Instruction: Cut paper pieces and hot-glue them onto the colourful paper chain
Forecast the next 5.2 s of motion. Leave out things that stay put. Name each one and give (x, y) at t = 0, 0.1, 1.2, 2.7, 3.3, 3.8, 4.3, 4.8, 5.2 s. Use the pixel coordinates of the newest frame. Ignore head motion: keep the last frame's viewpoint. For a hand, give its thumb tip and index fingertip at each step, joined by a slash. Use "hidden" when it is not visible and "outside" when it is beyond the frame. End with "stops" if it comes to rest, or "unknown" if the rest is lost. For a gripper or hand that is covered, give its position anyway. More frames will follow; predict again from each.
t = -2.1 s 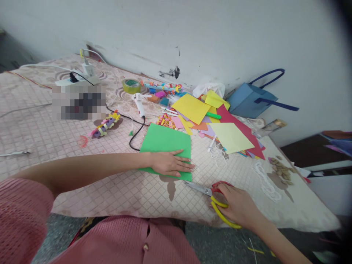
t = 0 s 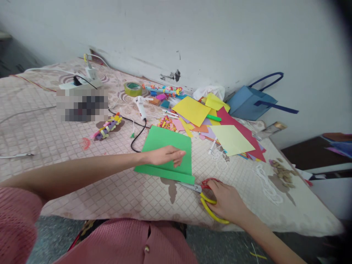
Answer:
left hand: (185, 155)/(176, 166) (185, 157)/(179, 167) (170, 175)/(185, 178) (174, 172)/(187, 166) (181, 164)/(187, 155) (169, 158)/(175, 149) (140, 144)/(144, 145) (138, 148)/(143, 147) (138, 147)/(144, 145)
right hand: (205, 197)/(206, 190) (204, 198)/(206, 190) (204, 198)/(206, 190) (204, 198)/(201, 187) (179, 167)/(179, 168) (202, 143)/(203, 146) (183, 137)/(181, 134) (180, 135)/(182, 136) (186, 134)/(186, 132)

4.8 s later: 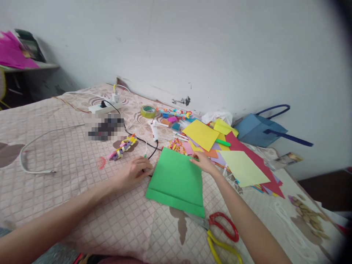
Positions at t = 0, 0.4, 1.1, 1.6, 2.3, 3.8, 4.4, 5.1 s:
left hand: (151, 173)/(155, 172) (151, 171)/(157, 169) (180, 207)/(198, 215) (179, 206)/(195, 210) stops
right hand: (191, 159)/(193, 160) (197, 160)/(198, 157) (225, 250)/(221, 231) (224, 250)/(222, 234) (227, 250)/(217, 226) (218, 240)/(215, 224) (216, 239)/(214, 225) (214, 239)/(213, 226)

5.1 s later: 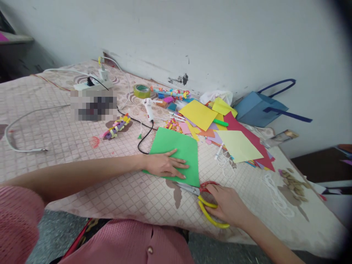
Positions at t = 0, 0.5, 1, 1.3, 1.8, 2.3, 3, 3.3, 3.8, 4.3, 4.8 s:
scissors with red and yellow handles: (202, 195) (202, 195) (201, 195) (199, 194) (198, 193) (196, 192) (195, 192) (195, 191) (192, 190) (191, 189) (190, 188)
left hand: (175, 177)/(187, 181) (169, 177)/(182, 180) (169, 177)/(181, 180) (169, 177)/(181, 180) (168, 178)/(182, 180) (167, 178)/(182, 180) (160, 176)/(176, 178) stops
right hand: (205, 203)/(205, 194) (205, 203)/(204, 192) (204, 203)/(204, 193) (202, 202)/(202, 192) (200, 201)/(200, 191) (198, 200)/(198, 190) (199, 200)/(197, 190) (197, 199)/(196, 189) (195, 198)/(194, 188) stops

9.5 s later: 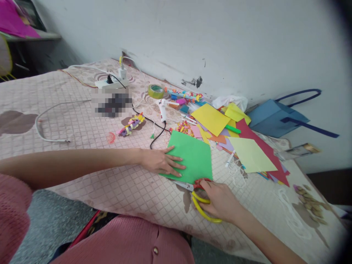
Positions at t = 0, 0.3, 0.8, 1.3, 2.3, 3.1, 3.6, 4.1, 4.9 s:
scissors with red and yellow handles: (196, 191) (196, 191) (194, 191) (192, 189) (188, 187) (207, 182) (207, 142) (205, 140) (202, 137)
left hand: (170, 175)/(184, 180) (170, 176)/(184, 181) (170, 175)/(184, 181) (170, 176)/(184, 181) (170, 176)/(184, 181) (174, 169)/(188, 171) (193, 170)/(192, 172) (197, 162)/(192, 167) (187, 182)/(189, 170)
right hand: (199, 200)/(199, 189) (200, 200)/(198, 189) (196, 199)/(197, 188) (192, 199)/(194, 186) (190, 197)/(191, 184) (205, 189)/(207, 180) (206, 145)/(208, 142) unknown

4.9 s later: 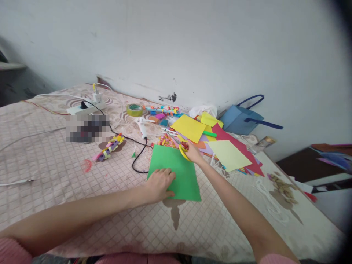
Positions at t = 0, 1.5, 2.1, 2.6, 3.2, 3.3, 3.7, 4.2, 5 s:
green paper sheet: (174, 172) (197, 142) stops
scissors with red and yellow handles: (183, 147) (220, 129) (206, 128) (193, 149) (194, 152) stops
green paper strip: hidden (173, 174) (157, 160) (151, 158) (158, 166) (157, 166) (161, 173) (154, 178) (167, 162)
left hand: (173, 195)/(174, 182) (164, 176)/(165, 178) (161, 162)/(157, 166) (158, 157)/(153, 159) (162, 165)/(158, 167) (163, 167)/(159, 169) (159, 156)/(158, 163) (162, 176)/(155, 181) (160, 171)/(166, 162)
right hand: (180, 149)/(183, 147) (213, 129)/(216, 128) (204, 129)/(207, 129) (193, 153)/(196, 150) (175, 152)/(171, 159) (174, 154)/(174, 160) (171, 159)/(174, 164) (184, 153)/(168, 164) (180, 160)/(171, 153)

